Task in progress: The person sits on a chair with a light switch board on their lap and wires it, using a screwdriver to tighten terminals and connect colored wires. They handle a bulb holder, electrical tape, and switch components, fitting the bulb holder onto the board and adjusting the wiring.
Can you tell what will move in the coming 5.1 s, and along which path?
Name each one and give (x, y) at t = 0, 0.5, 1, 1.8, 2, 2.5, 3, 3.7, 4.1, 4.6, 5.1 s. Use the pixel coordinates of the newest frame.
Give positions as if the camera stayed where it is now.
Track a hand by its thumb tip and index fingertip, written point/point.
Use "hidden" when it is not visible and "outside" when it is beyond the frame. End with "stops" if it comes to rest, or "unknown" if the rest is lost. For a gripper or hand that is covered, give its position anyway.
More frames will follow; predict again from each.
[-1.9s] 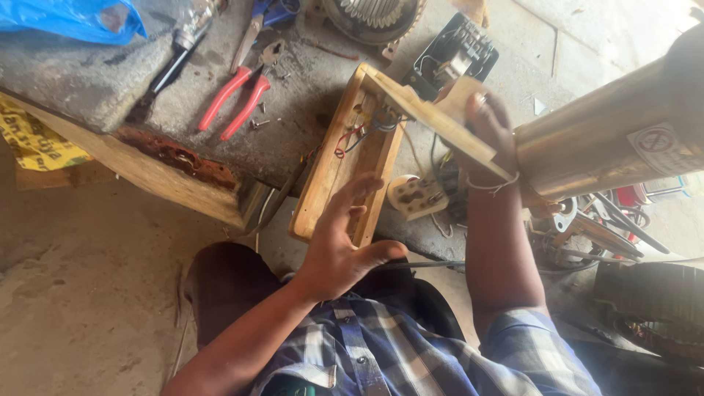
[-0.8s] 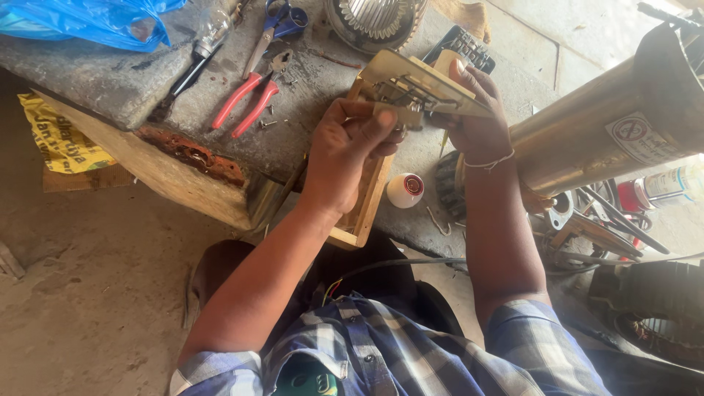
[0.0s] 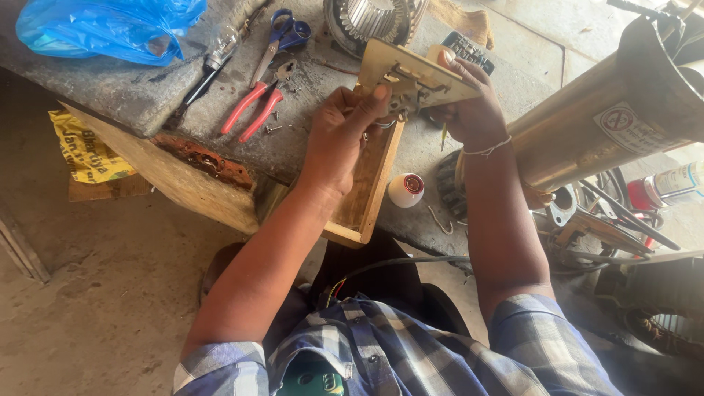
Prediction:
cream switch board panel: (414, 79) (417, 78) (450, 126) (462, 163) (462, 163) (455, 107) (384, 142) (387, 97) (385, 69) (403, 60) (404, 48)
beige ceramic socket block: (400, 97) (405, 95) (414, 137) (442, 212) (437, 214) (419, 178) (372, 193) (383, 159) (430, 103) (375, 37) (394, 25)
yellow tester screwdriver: (444, 134) (445, 136) (449, 149) hidden hidden hidden hidden (440, 144) (441, 126) (450, 120) (460, 91)
left hand: (380, 95)/(368, 107) (390, 91)/(376, 95) (396, 144)/(396, 141) (371, 229)/(375, 231) (364, 245)/(366, 249) (362, 231)/(363, 236) (353, 223)/(357, 213) (356, 193)/(354, 184) (409, 118)/(402, 112) (358, 54)/(354, 55) (369, 44)/(364, 34)
right hand: (456, 56)/(438, 74) (456, 55)/(441, 68) (476, 84)/(450, 98) (484, 104)/(462, 123) (487, 102)/(466, 122) (483, 80)/(472, 100) (432, 116)/(424, 104) (428, 75)/(412, 83) (426, 54)/(415, 65) (435, 45)/(426, 52) (456, 30)/(447, 11)

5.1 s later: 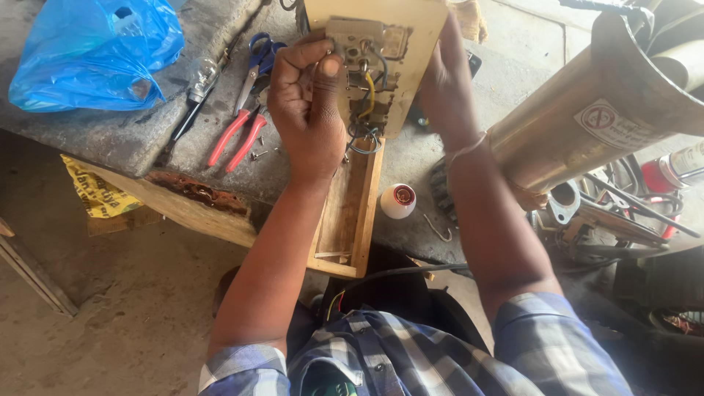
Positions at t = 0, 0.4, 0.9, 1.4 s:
cream switch board panel: (376, 61) (382, 53) stops
beige ceramic socket block: (355, 44) (388, 44) stops
yellow tester screwdriver: (439, 96) (442, 64) (440, 66) (446, 61)
left hand: (332, 66)/(327, 56) (367, 67)/(362, 65) (372, 55)/(364, 48) (364, 57)/(358, 52)
right hand: (425, 36)/(415, 17) (413, 58)/(422, 29) (411, 55)/(414, 16) (404, 51)/(412, 18)

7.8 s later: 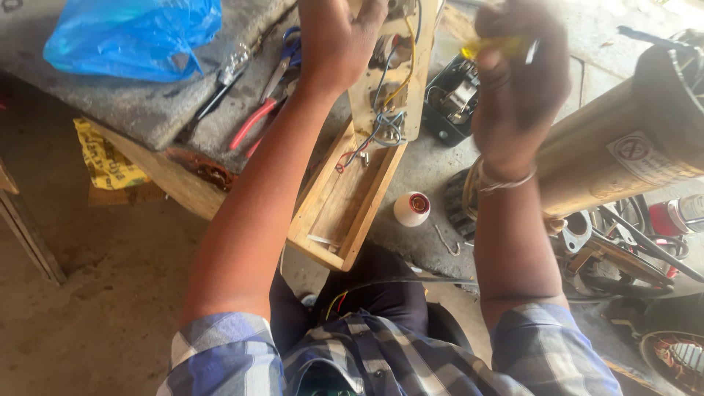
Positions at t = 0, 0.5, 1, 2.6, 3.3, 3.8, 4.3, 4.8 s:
cream switch board panel: (394, 61) (391, 55) (390, 58) hidden (380, 70) (382, 65) (386, 70) (388, 69)
yellow tester screwdriver: (493, 47) (416, 52) (413, 49) (401, 52) (402, 53) (399, 57) (418, 57) (422, 49)
right hand: (486, 57)/(495, 45) (413, 71)/(424, 76) (407, 71)/(419, 71) (396, 77)/(405, 81) (400, 83)/(407, 82) (385, 85)/(387, 79) (406, 69)/(419, 71) (421, 65)/(432, 62)

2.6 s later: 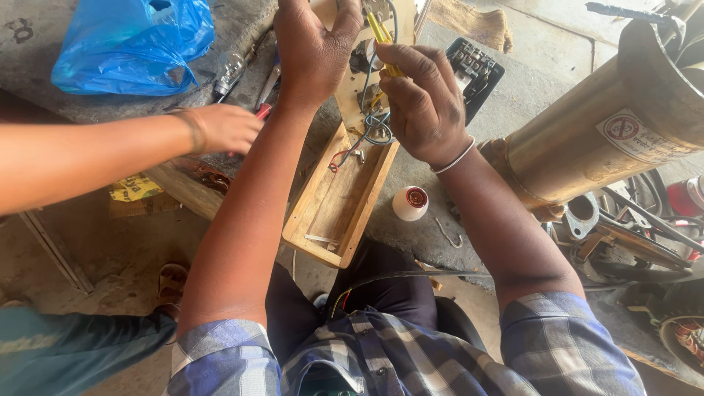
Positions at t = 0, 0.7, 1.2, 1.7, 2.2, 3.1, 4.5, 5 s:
cream switch board panel: hidden (369, 67) (370, 61) (375, 67) (377, 66) (384, 65) (377, 43) (381, 47)
yellow tester screwdriver: (385, 46) (386, 48) (383, 51) (402, 50) (404, 42) (411, 47) (398, 42) (412, 48)
right hand: (383, 72)/(390, 75) (388, 78)/(392, 76) (372, 81)/(371, 74) (392, 63)/(403, 64) (406, 59)/(414, 54) (397, 66)/(409, 57) (401, 80)/(406, 76) (409, 70)/(428, 67)

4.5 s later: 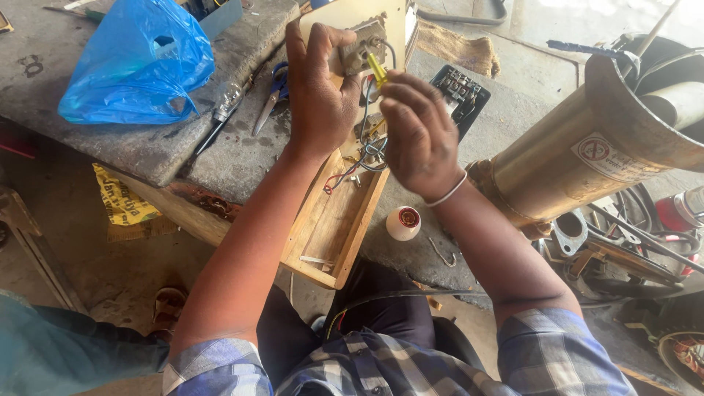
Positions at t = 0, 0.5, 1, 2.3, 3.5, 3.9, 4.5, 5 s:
cream switch board panel: (361, 72) (365, 76) (367, 76) (377, 83) (371, 130) (420, 143) (405, 145) (238, 164)
beige ceramic socket block: (364, 49) (371, 48) (373, 47) (381, 61) (369, 120) (329, 130) (248, 152) (186, 168)
yellow tester screwdriver: (378, 72) (392, 77) (399, 81) (418, 91) (423, 138) (465, 169) (505, 201) (386, 289)
left hand: (362, 60)/(347, 37) (373, 69)/(353, 39) (374, 72)/(356, 38) (383, 78)/(365, 46) (393, 126)/(376, 109) (421, 164)/(426, 144) (400, 162)/(394, 135) (228, 183)/(105, 193)
right hand: (383, 106)/(386, 102) (391, 96)/(406, 93) (393, 96)/(411, 93) (425, 111)/(432, 98) (432, 156)/(442, 134) (477, 195)/(477, 179) (503, 229)/(493, 222) (387, 288)/(388, 259)

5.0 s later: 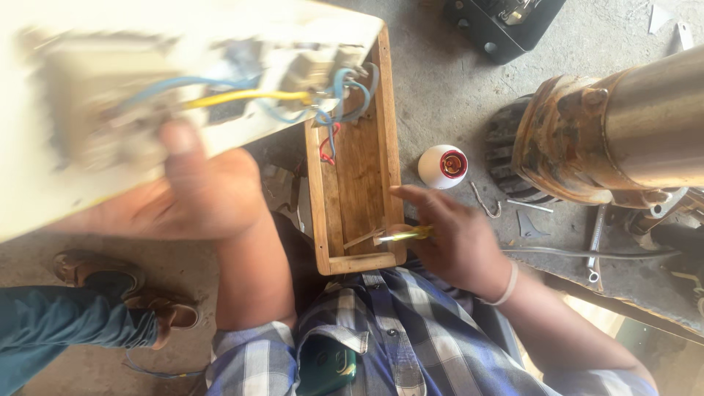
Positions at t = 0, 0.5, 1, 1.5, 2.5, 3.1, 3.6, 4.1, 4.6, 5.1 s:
cream switch board panel: (192, 93) (171, 119) (159, 125) (170, 124) (234, 172) (229, 182) (245, 162) (242, 176) (246, 171) (249, 172)
beige ceramic socket block: (108, 110) (70, 168) (128, 157) (159, 145) (188, 242) (206, 249) (219, 241) (228, 253) (235, 253) (237, 255)
yellow tester screwdriver: (405, 234) (398, 225) (378, 36) (393, 40) (339, 44) outside (286, 205) (273, 209) (282, 224) (285, 238)
open wooden box: (354, 154) (350, 146) (354, 150) (354, 150) (375, 144) (363, 149) stops
left hand: (182, 132)/outside (143, 168)/(15, 223) (179, 155)/(41, 220) (191, 147)/(71, 215) (221, 292)/(121, 255) (222, 290)/(145, 245) (237, 277)/(183, 233) (250, 280)/(175, 241) (267, 275)/(182, 244) (269, 275)/(185, 250)
right hand: (406, 232)/(409, 200) (390, 225)/(400, 180) (398, 38)/(398, 40) (404, 38)/(410, 28) (342, 55)/(343, 37) (364, 7)/(363, 6) (255, 240)/(247, 233) (252, 246)/(258, 211) (256, 254)/(264, 222) (257, 256)/(267, 231)

